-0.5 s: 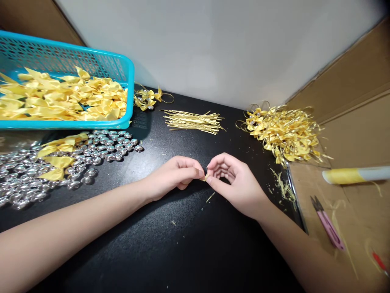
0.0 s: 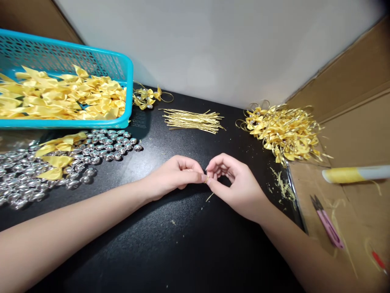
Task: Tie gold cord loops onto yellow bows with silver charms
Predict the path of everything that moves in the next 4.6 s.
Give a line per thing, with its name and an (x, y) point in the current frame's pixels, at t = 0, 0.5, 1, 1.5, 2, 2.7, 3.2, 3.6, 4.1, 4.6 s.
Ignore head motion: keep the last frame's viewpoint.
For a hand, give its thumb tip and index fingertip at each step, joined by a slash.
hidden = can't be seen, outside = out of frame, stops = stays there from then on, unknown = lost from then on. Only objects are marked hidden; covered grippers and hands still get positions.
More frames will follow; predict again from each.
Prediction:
short gold cord: (207, 178) (206, 179) (206, 179) (205, 179) (209, 175) (208, 173) (206, 174) (209, 172) (210, 169) (207, 172)
right hand: (209, 182)/(208, 175) (210, 182)/(209, 177) (211, 179)/(210, 184) (212, 178)/(212, 186) (216, 174)/(218, 180) (215, 176)/(215, 172) (213, 173)/(212, 179) (217, 170)/(215, 171) (218, 164)/(218, 163) (203, 184)/(207, 165)

